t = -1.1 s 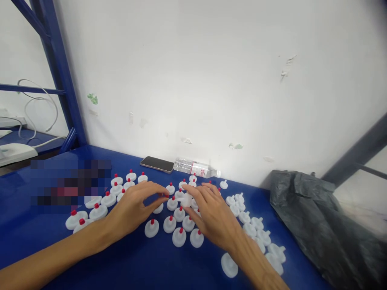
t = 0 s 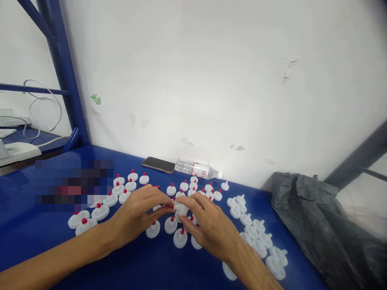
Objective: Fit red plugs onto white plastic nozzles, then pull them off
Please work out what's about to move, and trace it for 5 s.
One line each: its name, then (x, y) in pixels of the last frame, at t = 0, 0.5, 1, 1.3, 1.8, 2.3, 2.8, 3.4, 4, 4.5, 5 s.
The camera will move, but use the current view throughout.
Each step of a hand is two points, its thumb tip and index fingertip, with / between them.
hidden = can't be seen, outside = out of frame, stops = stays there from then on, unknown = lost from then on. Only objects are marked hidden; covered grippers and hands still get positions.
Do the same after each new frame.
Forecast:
white plastic nozzle: (181, 209) (177, 209) (173, 206) (176, 206) (227, 190) (220, 208) stops
white plastic nozzle: hidden hidden hidden hidden hidden hidden hidden (233, 200) (229, 192) (211, 190) (185, 214)
small red plug: (172, 206) (170, 205) (192, 198) (204, 194) (221, 188) (218, 200) (221, 204) stops
small red plug: hidden hidden hidden hidden hidden hidden hidden hidden (158, 189) (170, 193) (177, 211)
left hand: (171, 208)/(173, 206) (169, 204)/(166, 214) (165, 205)/(169, 213) (168, 205)/(172, 210) (163, 205)/(168, 172) (157, 187)/(162, 187) (160, 191)/(158, 196) (155, 186)/(156, 185) (156, 188)/(158, 191) (167, 197)/(171, 194) (171, 214)/(182, 211)
right hand: (183, 216)/(176, 201) (179, 216)/(173, 200) (184, 218)/(168, 209) (185, 216)/(168, 208) (225, 189)/(223, 189) (219, 199)/(220, 203) (231, 187)/(229, 193) (231, 197)/(232, 196) (231, 194)/(226, 182) (211, 196)/(207, 181) (187, 219)/(179, 204)

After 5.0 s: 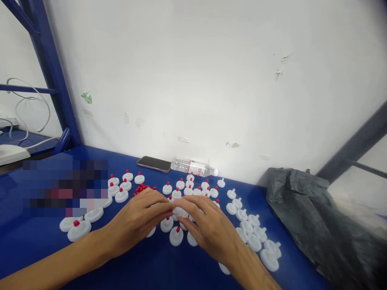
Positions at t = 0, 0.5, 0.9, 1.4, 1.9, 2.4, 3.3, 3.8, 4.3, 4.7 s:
white plastic nozzle: (180, 212) (177, 214) (175, 211) (224, 186) (219, 200) stops
white plastic nozzle: (232, 194) (232, 194) (232, 194) (232, 194) (232, 194) (232, 194) (232, 196) (222, 184) (183, 212) (178, 212)
small red plug: (172, 209) (168, 213) (194, 198) (217, 184) (217, 196) stops
small red plug: hidden hidden hidden hidden hidden hidden (161, 190) (165, 188) (176, 206) (171, 208)
left hand: (166, 213)/(177, 210) (163, 213)/(170, 217) (167, 212)/(173, 217) (151, 188)/(153, 187) (152, 189)/(155, 191) (154, 191)/(155, 193) (159, 191)/(162, 191) (162, 194)/(167, 190) (166, 214)/(179, 209) (167, 210)/(176, 208)
right hand: (182, 217)/(173, 203) (177, 224)/(171, 211) (180, 221)/(169, 212) (223, 184)/(221, 184) (219, 194)/(220, 197) (231, 188)/(229, 190) (226, 195)/(225, 196) (222, 186)/(220, 174) (181, 219)/(175, 200) (180, 220)/(173, 204)

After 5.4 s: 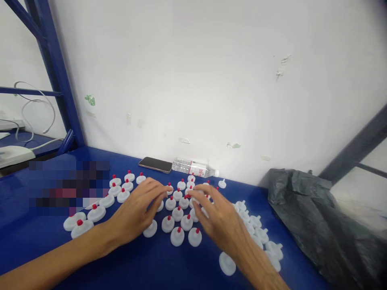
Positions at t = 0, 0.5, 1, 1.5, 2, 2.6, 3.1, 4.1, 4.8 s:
white plastic nozzle: (195, 196) (223, 197) (214, 223) stops
white plastic nozzle: (233, 209) (233, 209) (233, 209) (232, 209) (203, 195) (185, 210) (183, 214) (174, 220) (177, 212)
small red plug: (188, 192) (224, 191) (217, 217) stops
small red plug: hidden hidden hidden (159, 185) (167, 196) (178, 208) (176, 208) hidden (172, 210)
left hand: (163, 194)/(173, 191) (150, 190)/(151, 190) (150, 190)/(150, 193) (157, 189)/(161, 187) (164, 200)/(171, 195) (169, 215)/(180, 210) (170, 215)/(179, 209) (164, 215)/(167, 228) (166, 214)/(175, 217)
right hand: (198, 202)/(188, 191) (223, 193)/(225, 194) (229, 192)/(228, 196) (232, 208)/(230, 206) (203, 199)/(200, 186) (185, 213)/(182, 199) (180, 220)/(181, 202) (173, 227)/(173, 209) (183, 218)/(176, 203)

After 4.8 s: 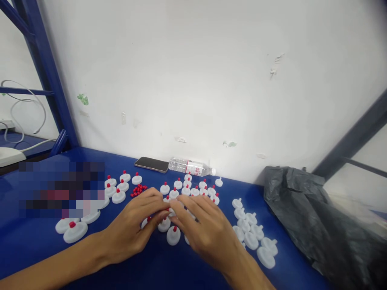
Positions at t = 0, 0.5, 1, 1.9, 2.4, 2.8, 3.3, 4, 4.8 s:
white plastic nozzle: (172, 211) (226, 185) (219, 194) stops
white plastic nozzle: (219, 182) (219, 182) (219, 182) (225, 178) (211, 186) (204, 190) (191, 200) (175, 212) (173, 213)
small red plug: (168, 209) (223, 180) (217, 194) hidden hidden hidden hidden (220, 190) (220, 190)
small red plug: hidden hidden hidden hidden hidden (157, 199) (159, 193) (168, 206) (167, 209)
left hand: (162, 214)/(171, 217) (152, 194)/(159, 176) (144, 187)/(146, 185) (148, 186)/(151, 188) (151, 193)/(154, 193) (154, 198)/(160, 199) (157, 195)/(161, 194) (165, 207)/(167, 205) (164, 211)/(165, 212)
right hand: (179, 217)/(172, 203) (223, 182)/(224, 181) (222, 186)/(221, 187) (221, 181)/(221, 175) (210, 190)/(206, 185) (205, 193)/(200, 189) (195, 205)/(187, 194) (182, 218)/(171, 207) (177, 222)/(170, 215)

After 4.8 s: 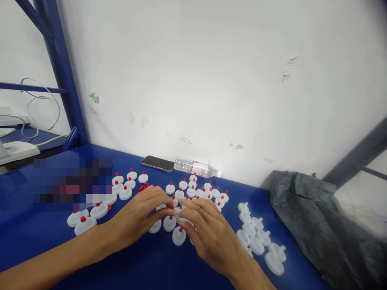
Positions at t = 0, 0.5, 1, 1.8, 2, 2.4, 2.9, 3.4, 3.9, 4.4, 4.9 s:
white plastic nozzle: (180, 213) (181, 217) (160, 186) (161, 196) stops
white plastic nozzle: (243, 207) (243, 207) (243, 207) (243, 206) (243, 206) (237, 200) (235, 199) (209, 194) (185, 220) (187, 219) (184, 217)
small red plug: (173, 209) (171, 214) (167, 203) (162, 191) stops
small red plug: hidden hidden hidden hidden hidden hidden (150, 188) (165, 190) (177, 211) (179, 214) (174, 216)
left hand: (170, 211)/(172, 211) (168, 211)/(168, 221) (158, 184)/(165, 183) (148, 187)/(150, 189) (147, 187)/(148, 189) (147, 188)/(147, 190) (149, 187)/(148, 192) (164, 193)/(169, 187) (167, 216)/(180, 212) (166, 219)/(181, 217) (169, 217)/(176, 222)
right hand: (184, 222)/(177, 215) (187, 225)/(178, 232) (232, 185)/(230, 182) (241, 203)/(240, 201) (242, 202)/(239, 199) (237, 198)/(235, 196) (234, 197)/(233, 193) (208, 199)/(207, 183) (180, 227)/(177, 207) (181, 225)/(178, 206) (181, 227)/(181, 220)

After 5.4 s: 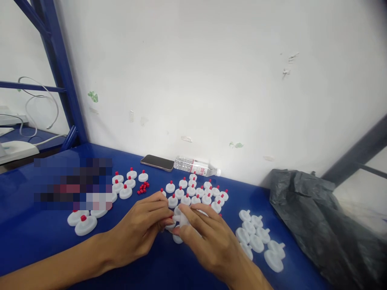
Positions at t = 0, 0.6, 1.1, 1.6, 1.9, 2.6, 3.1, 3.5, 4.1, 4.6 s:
white plastic nozzle: (181, 216) (234, 184) (235, 191) (234, 197) (233, 195) (228, 191) (228, 191) (228, 191) (228, 191) hidden
white plastic nozzle: hidden hidden hidden hidden hidden hidden (254, 182) (253, 192) (242, 203) (210, 192)
small red plug: (201, 197) (227, 180) (238, 187) (235, 187) (234, 187) (230, 186) (230, 186) (230, 186) (230, 186) hidden
small red plug: hidden hidden hidden hidden hidden hidden hidden hidden (161, 183) (173, 196)
left hand: (166, 217)/(169, 231) (152, 181)/(157, 157) (149, 181)/(151, 182) (143, 188)/(147, 189) (144, 188)/(145, 191) (152, 186)/(149, 191) (151, 183)/(150, 189) (153, 183)/(151, 186) (159, 186)/(160, 183) (165, 201)/(174, 195)
right hand: (185, 229)/(177, 233) (227, 183)/(227, 179) (239, 188)/(238, 190) (237, 193)/(238, 195) (235, 192)/(234, 193) (247, 189)/(249, 194) (251, 183)/(251, 179) (248, 187)/(250, 195) (241, 203)/(239, 199) (212, 198)/(209, 178)

